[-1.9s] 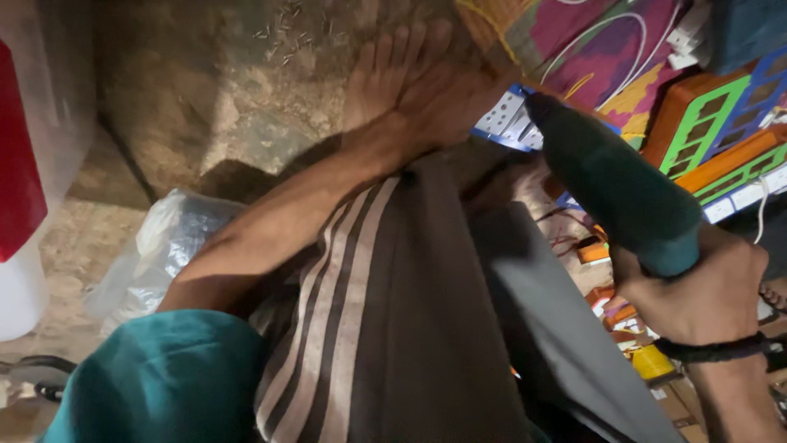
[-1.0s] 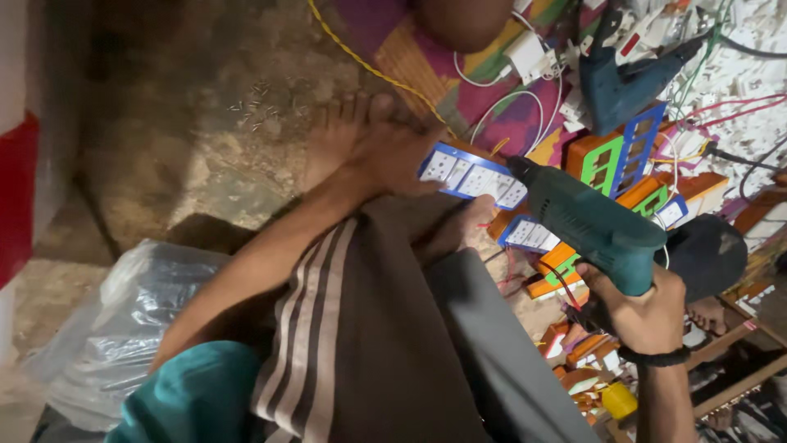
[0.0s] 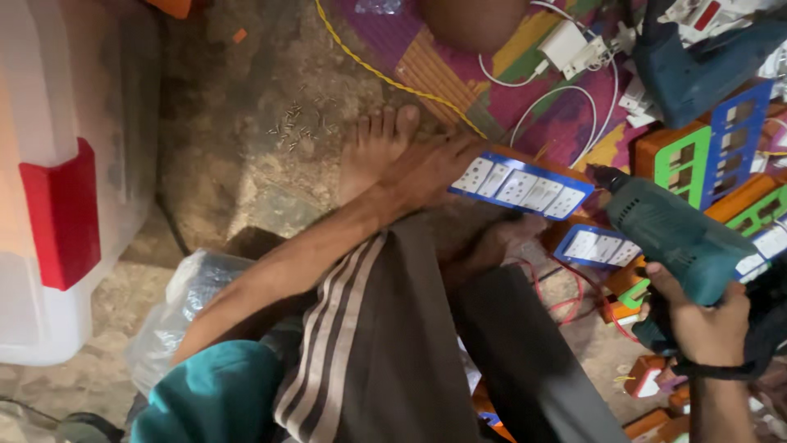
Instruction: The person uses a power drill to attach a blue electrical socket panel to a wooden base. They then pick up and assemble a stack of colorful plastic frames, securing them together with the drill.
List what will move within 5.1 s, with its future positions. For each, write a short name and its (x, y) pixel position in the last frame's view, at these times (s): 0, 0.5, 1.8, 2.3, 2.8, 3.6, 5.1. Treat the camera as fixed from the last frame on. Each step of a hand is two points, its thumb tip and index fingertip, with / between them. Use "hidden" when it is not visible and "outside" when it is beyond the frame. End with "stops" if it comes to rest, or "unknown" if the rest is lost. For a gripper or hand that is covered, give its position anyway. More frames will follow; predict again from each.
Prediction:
teal power drill: (674, 234) (676, 245) (523, 259) stops
long blue socket board: (520, 186) (399, 137) (479, 222) (463, 273) (447, 256) (636, 424) (620, 415)
left hand: (460, 194)/(485, 143) (341, 198)/(337, 112) (512, 277)/(542, 179) (520, 275)/(563, 207) (511, 231)/(538, 181) (521, 198)/(534, 189) outside
right hand: (653, 269)/(661, 274) (653, 279)/(663, 274) (679, 304)/(645, 262) (603, 343)/(619, 311) (531, 346)/(568, 327) (475, 229)/(486, 215) (489, 230)/(498, 214)

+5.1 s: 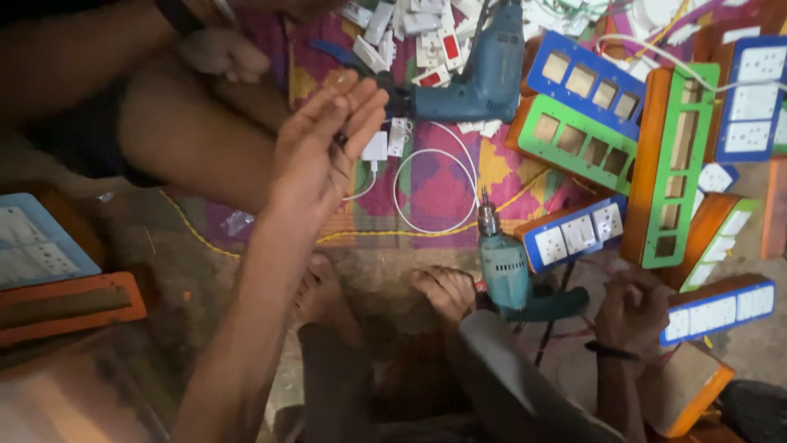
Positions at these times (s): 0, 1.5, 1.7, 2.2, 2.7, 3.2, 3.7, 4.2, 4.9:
short blue socket board: (573, 234) (646, 257) (640, 257) (654, 293) (655, 342) (686, 370) stops
green frame on wooden box: (674, 166) (674, 166) (674, 166) (674, 166) (674, 166) (707, 230) (698, 234) (736, 265) (635, 245)
left hand: (336, 107)/(354, 92) (370, 246)/(374, 240) (370, 244)/(375, 235) (366, 238)/(369, 230) stops
right hand: (427, 292)/(419, 279) (619, 285)/(638, 241) (611, 283)/(628, 238) (617, 315)/(681, 280) (630, 334)/(682, 352) (697, 303)/(681, 301) (689, 297)/(661, 293) (735, 332)/(724, 317) (687, 321)/(675, 304)

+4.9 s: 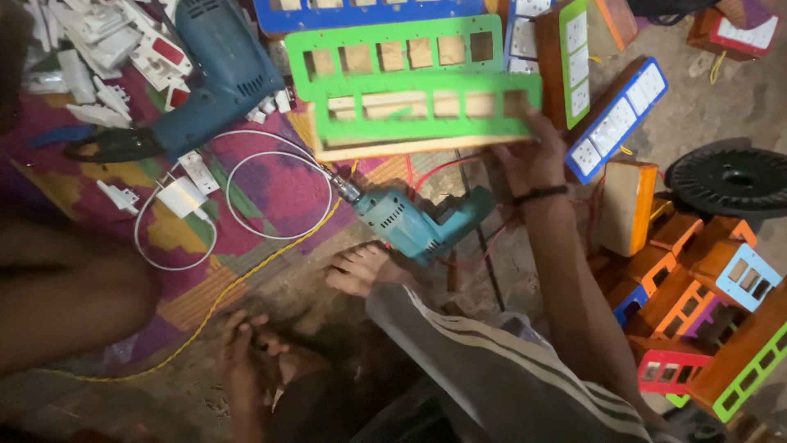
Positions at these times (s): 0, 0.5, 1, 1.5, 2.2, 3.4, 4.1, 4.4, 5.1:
green frame on wooden box: (424, 111) (358, 69) (423, 79) (395, 103) (317, 69) stops
lime green frame on wooden box: (748, 375) (748, 375) (748, 375) (748, 375) (748, 375) (785, 330) (714, 242) (624, 316) (261, 437)
red frame on wooden box: (674, 370) (674, 370) (674, 370) (674, 370) (674, 370) (776, 293) outside (747, 228) (202, 397)
left hand: (244, 328)/(245, 314) (249, 314)/(250, 303) (284, 314)/(282, 303) (303, 293)/(303, 280) (306, 287)/(304, 275) (310, 283)/(308, 271) (287, 221)/(286, 211) (256, 308)/(260, 254) outside
right hand: (533, 118)/(519, 108) (572, 158)/(590, 132) (478, 137)/(469, 113) (482, 143)/(459, 114) (525, 173)/(539, 133) (780, 362)/(783, 306) (720, 270)/(744, 203) (606, 293)/(597, 256) (296, 428)/(214, 438)

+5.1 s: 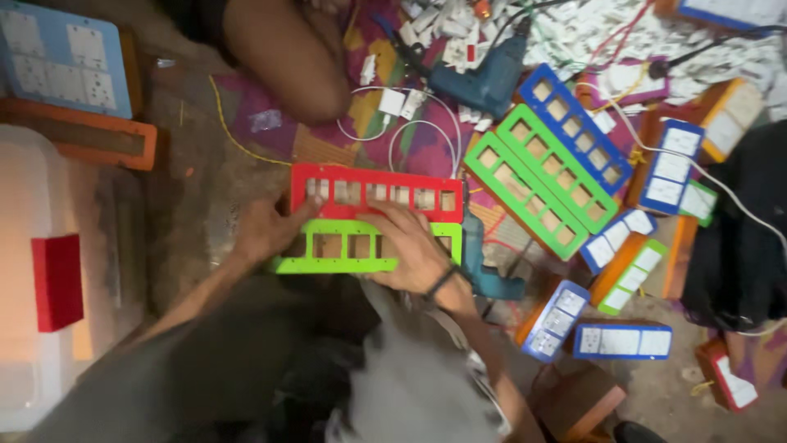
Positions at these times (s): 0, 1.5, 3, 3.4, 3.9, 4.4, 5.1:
teal power drill: (477, 258) (568, 155) (514, 150) (492, 147) (499, 149) (506, 164) (536, 191)
lime green frame on wooden box: (366, 247) (326, 147) (320, 149) (315, 162) (322, 176) (315, 173) (310, 155)
red frame on wooden box: (376, 193) (307, 90) (339, 112) (333, 130) (342, 145) (338, 147) (326, 121)
left hand: (317, 204)/(300, 200) (304, 119)/(287, 86) (318, 193)/(371, 160) (328, 191)/(365, 167) (336, 204)/(366, 187) (334, 200)/(361, 187) (393, 149)/(396, 139)
right hand: (378, 272)/(370, 215) (546, 173)/(524, 186) (460, 129)/(456, 136) (442, 116)/(438, 128) (442, 105)/(438, 120) (460, 132)/(448, 139) (503, 192)/(501, 197)

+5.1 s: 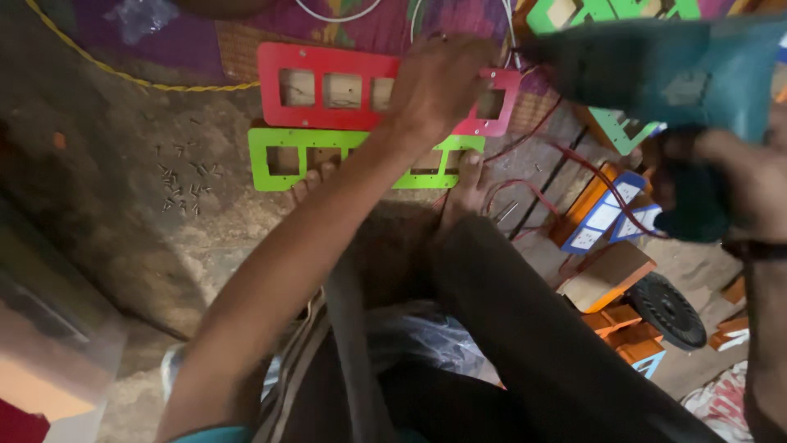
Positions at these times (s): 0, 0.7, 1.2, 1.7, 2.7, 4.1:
teal power drill: (670, 76) (670, 119) (665, 96) (651, 86) (620, 195) (545, 193)
red frame on wooden box: (387, 91) (390, 93) (397, 90) (385, 84) (380, 99) (365, 95)
left hand: (485, 80)/(491, 58) (494, 92)/(492, 63) (497, 87)/(498, 60) (485, 74)/(485, 51) (488, 87)/(482, 72) (460, 71)/(458, 64)
right hand: (687, 152)/(668, 146) (682, 207)/(669, 210) (658, 213)/(647, 209) (645, 227)/(636, 218) (628, 273)/(623, 253) (547, 264)/(566, 205)

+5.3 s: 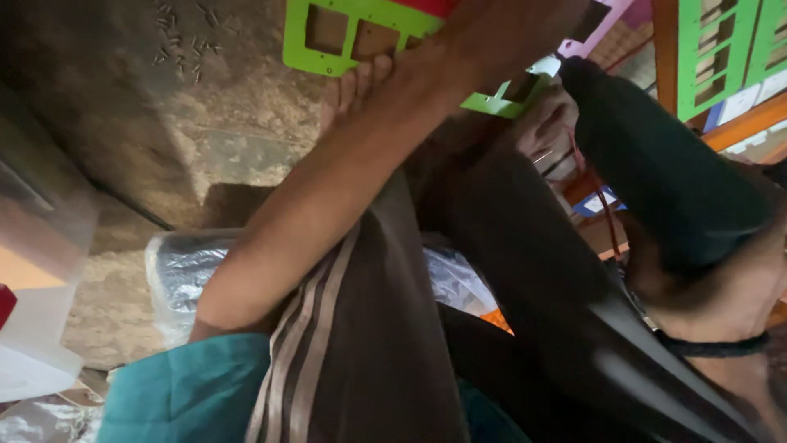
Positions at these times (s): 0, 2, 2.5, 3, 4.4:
teal power drill: (664, 166) (656, 154) (653, 152) (677, 151) (705, 162)
red frame on wooden box: (449, 6) hidden hidden hidden outside
right hand: (403, 104)/(402, 74) (623, 190)/(725, 149) (609, 187)/(731, 151) (638, 194)/(732, 166) (665, 220)/(727, 189)

